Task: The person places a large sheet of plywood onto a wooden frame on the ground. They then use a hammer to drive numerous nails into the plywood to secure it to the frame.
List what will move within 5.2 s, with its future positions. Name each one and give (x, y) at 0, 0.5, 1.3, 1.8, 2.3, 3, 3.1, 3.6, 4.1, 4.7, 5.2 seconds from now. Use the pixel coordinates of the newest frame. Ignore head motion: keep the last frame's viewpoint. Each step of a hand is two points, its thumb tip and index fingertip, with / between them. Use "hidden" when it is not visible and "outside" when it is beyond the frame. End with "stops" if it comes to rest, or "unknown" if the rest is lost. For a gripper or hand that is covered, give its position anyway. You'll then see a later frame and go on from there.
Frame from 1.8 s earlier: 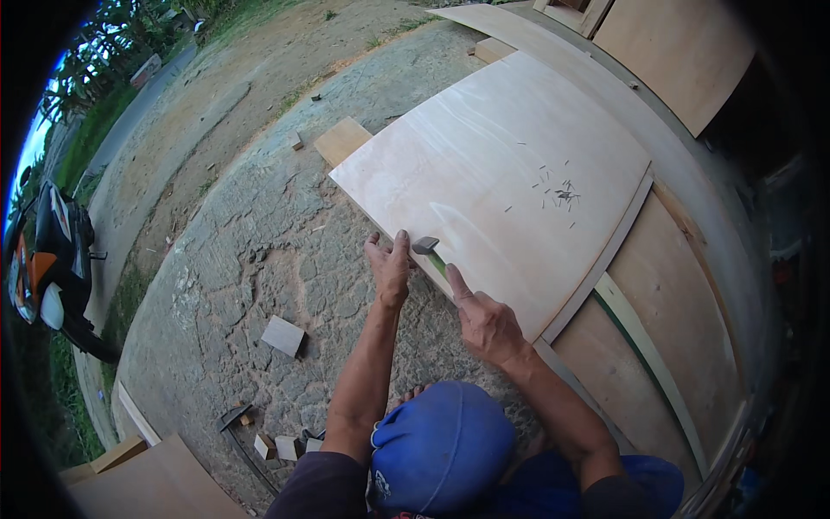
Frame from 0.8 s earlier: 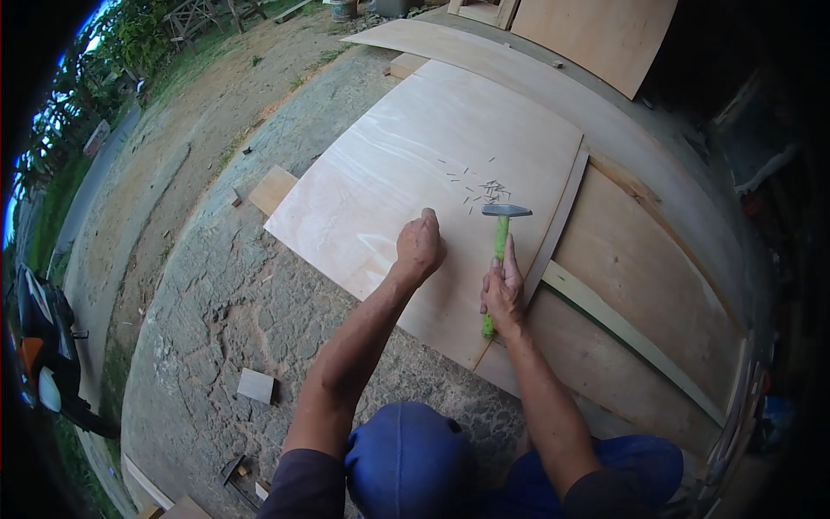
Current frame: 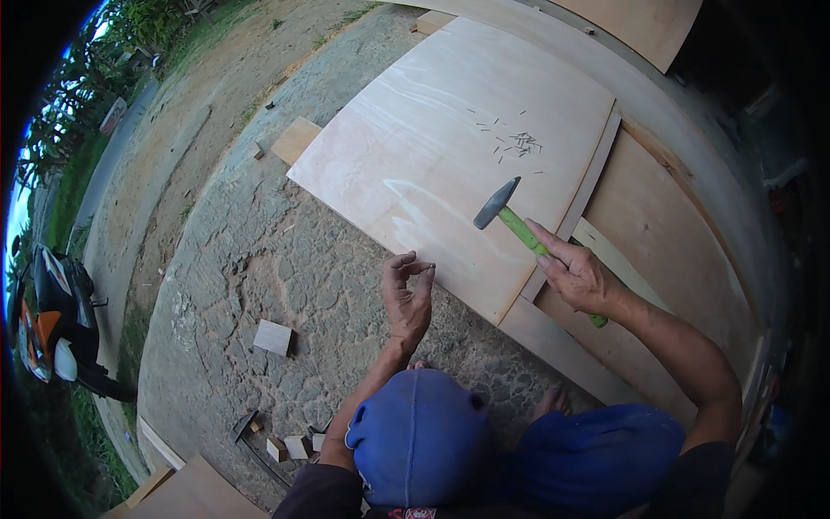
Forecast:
hammer with green handle: (519, 230) (467, 276) (475, 271) (456, 284) (537, 250) (550, 253) (550, 253) (515, 218) (418, 186) (348, 190) (349, 199)
small metal nail: hidden hidden hidden hidden hidden (429, 163) (400, 162) (331, 192) (344, 194) (345, 196) hidden
left hand: (430, 272)/(412, 257) (437, 272)/(422, 262) (412, 260)/(400, 246) (412, 261)/(408, 252) (441, 201)/(438, 186) (425, 158)/(429, 155) (397, 161)/(401, 159) (324, 191)/(325, 186) (339, 198)/(337, 195) (347, 203)/(344, 199) (357, 211)/(327, 210)
right hand: (542, 260)/(529, 222) (496, 316)/(483, 275) (500, 311)/(487, 268) (498, 313)/(476, 276) (538, 277)/(544, 242) (546, 279)/(557, 248) (546, 280)/(556, 248) (532, 254)/(524, 211) (436, 213)/(430, 170) (382, 224)/(369, 190) (382, 227)/(367, 192)

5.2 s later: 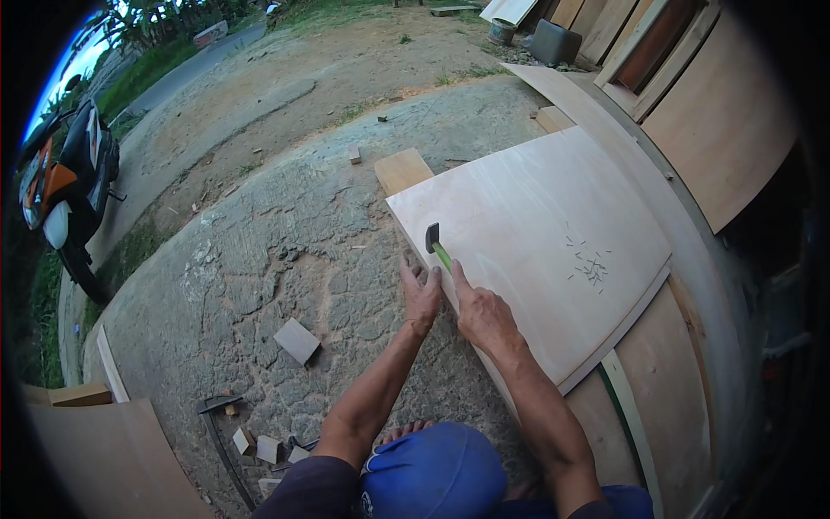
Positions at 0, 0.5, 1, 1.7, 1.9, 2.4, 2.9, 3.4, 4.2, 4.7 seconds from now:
hammer with green handle: (442, 256) (452, 232) (454, 265) (630, 371) (632, 364) (620, 340) (597, 342) (603, 372) (587, 381) (575, 385)
small metal nail: hidden hidden hidden hidden (557, 245) (594, 357) (575, 364) (569, 360) (559, 355) hidden
left hand: (431, 264)/(402, 248) (436, 269)/(407, 258) (423, 266)/(397, 247) (543, 227)/(543, 223) (552, 249)/(554, 247) (592, 356)/(589, 356) (572, 365)/(569, 358) (558, 363)/(562, 355) (554, 362)/(557, 349) (546, 354)/(561, 335)
right hand: (461, 294)/(461, 257) (460, 288)/(464, 249) (484, 306)/(480, 269) (615, 393)/(630, 373) (617, 388)/(635, 365) (596, 363)/(591, 365) (576, 370)/(577, 368) (586, 408)/(598, 385) (578, 428)/(595, 396) (576, 424)/(592, 392)

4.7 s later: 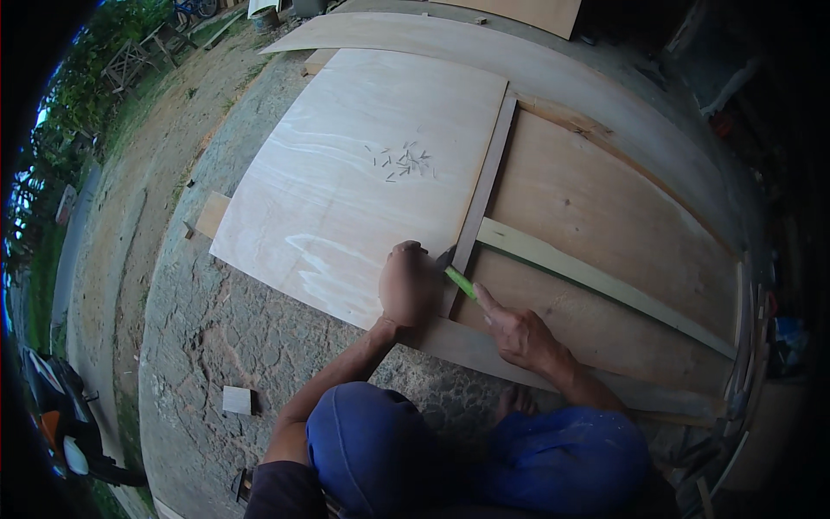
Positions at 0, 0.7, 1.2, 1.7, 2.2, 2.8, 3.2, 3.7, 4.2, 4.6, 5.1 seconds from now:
hammer with green handle: (460, 280) (458, 278) (508, 270) (529, 259) (528, 258) (523, 258) (518, 247) (496, 201) (484, 193) (498, 166) (486, 204)
left hand: (420, 268)/(418, 241) (418, 261)/(420, 240) (427, 182)/(431, 172) (435, 170)/(443, 162) (433, 166)/(436, 158) (448, 193)/(447, 184) (461, 196)/(454, 190) (461, 196)/(454, 191) (461, 199)/(453, 192) (443, 197)/(442, 180) (446, 200)/(447, 183)
right hand: (496, 317)/(485, 275) (497, 322)/(478, 283) (516, 308)/(522, 269) (531, 299)/(542, 261) (528, 300)/(539, 261) (523, 298)/(534, 260) (517, 286)/(528, 249) (509, 245)/(513, 204) (510, 240)/(504, 196) (513, 223)/(520, 177) (510, 241)/(503, 200)

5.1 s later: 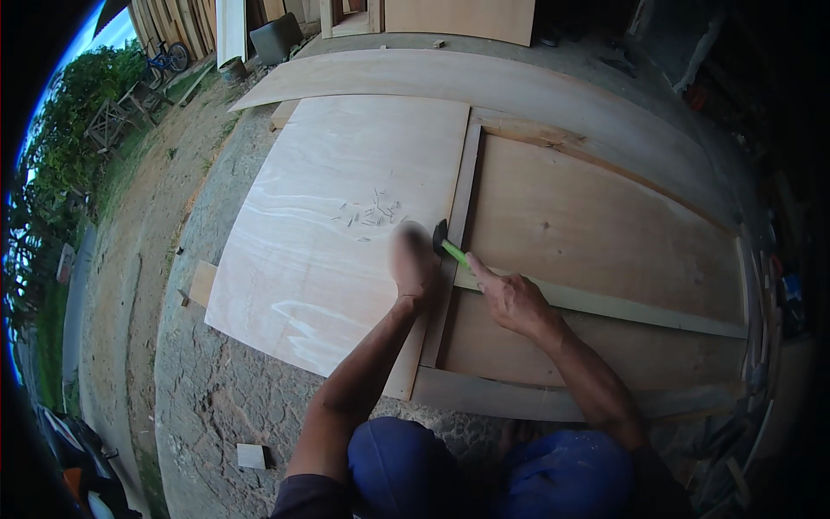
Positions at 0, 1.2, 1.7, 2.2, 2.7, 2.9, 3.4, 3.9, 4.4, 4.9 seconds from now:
hammer with green handle: (455, 252) (586, 209) (582, 212) (571, 110) (478, 116) (468, 136) (453, 140) (456, 107) (454, 158) (493, 144)
left hand: (418, 250)/(416, 233) (390, 231)/(394, 219) (337, 149)/(346, 131) (442, 199)/(431, 189) (445, 198)/(437, 193) (448, 198)/(438, 191) (445, 198)/(437, 190) (440, 202)/(433, 189) (427, 196)/(417, 187) (388, 183)/(386, 175)
right hand: (485, 285)/(471, 245) (560, 268)/(564, 241) (558, 261)/(562, 237) (573, 190)/(575, 158) (499, 214)/(496, 175) (493, 227)/(488, 192) (488, 228)/(480, 194) (488, 216)/(488, 178) (488, 244)/(483, 207) (509, 227)/(513, 194)

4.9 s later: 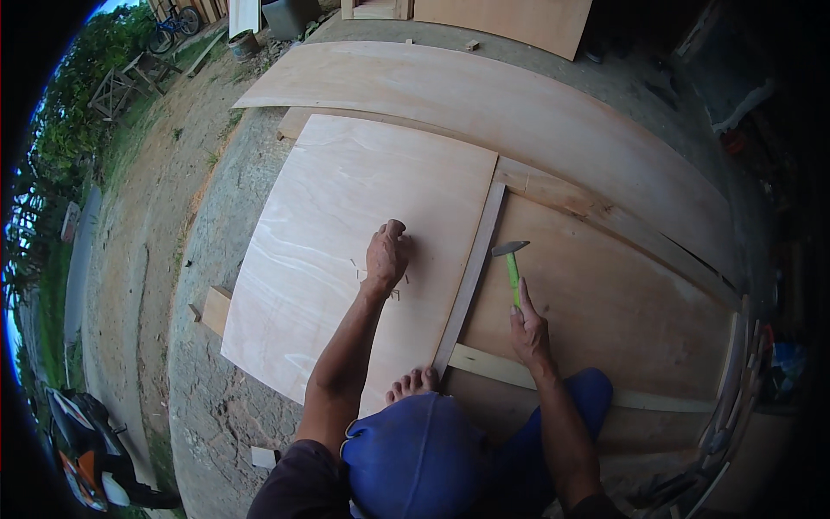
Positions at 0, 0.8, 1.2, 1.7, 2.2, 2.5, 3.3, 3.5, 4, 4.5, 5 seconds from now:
hammer with green handle: (514, 274) (508, 273) (519, 269) (531, 264) (522, 279) (522, 279) (522, 279) (522, 279) (522, 279) (520, 283) (521, 216)
small metal nail: hidden hidden hidden hidden hidden hidden (502, 240) (496, 238) (479, 218) hidden hidden
left hand: (402, 239)/(401, 229) (401, 281)/(405, 276) (409, 274)/(415, 269) (444, 218)/(451, 210) (450, 240)/(452, 230) (451, 241)/(454, 232) (453, 239)/(454, 232) (455, 239)/(455, 232) (474, 221)/(470, 216) (471, 213)/(466, 209) (476, 210)/(470, 208)
right hand: (513, 309)/(525, 276) (506, 308)/(518, 276) (510, 303)/(524, 272) (515, 301)/(530, 273) (511, 250)/(513, 241) (497, 240)/(495, 235) (510, 242)/(508, 237) (502, 240)/(503, 237) (482, 216)/(482, 217) (510, 265)/(523, 253) (515, 256)/(525, 232)

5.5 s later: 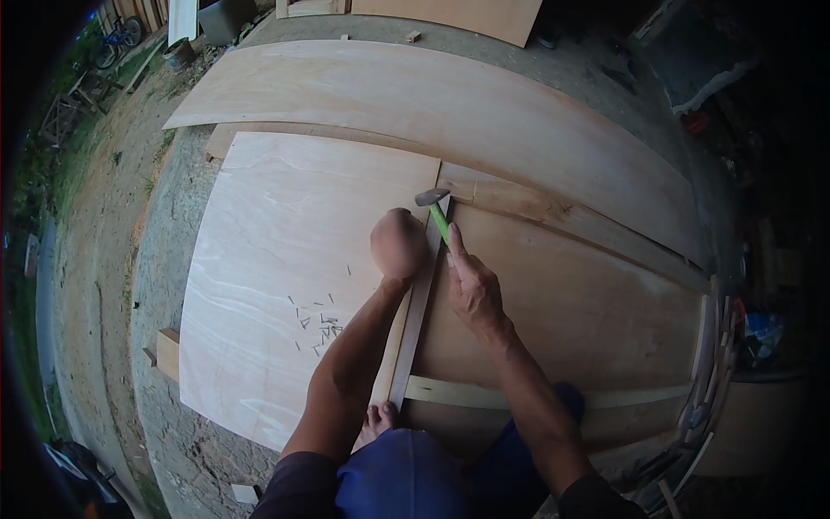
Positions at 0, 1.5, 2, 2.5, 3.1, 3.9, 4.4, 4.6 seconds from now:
hammer with green handle: (441, 223) (469, 298) (482, 293) (490, 282) (497, 245) (477, 154) (476, 140) (473, 145)
left hand: (417, 226)/(410, 218) (300, 288)/(295, 284) (318, 290)/(317, 287) (397, 190)/(401, 193) (420, 160)/(416, 159) (433, 165)/(426, 161) stops
right hand: (453, 265)/(455, 228) (479, 320)/(482, 287) (480, 316)/(488, 284) (479, 312)/(490, 282) (478, 283)/(492, 254) (466, 204)/(475, 171) (459, 195)/(471, 161) (458, 200)/(467, 163)

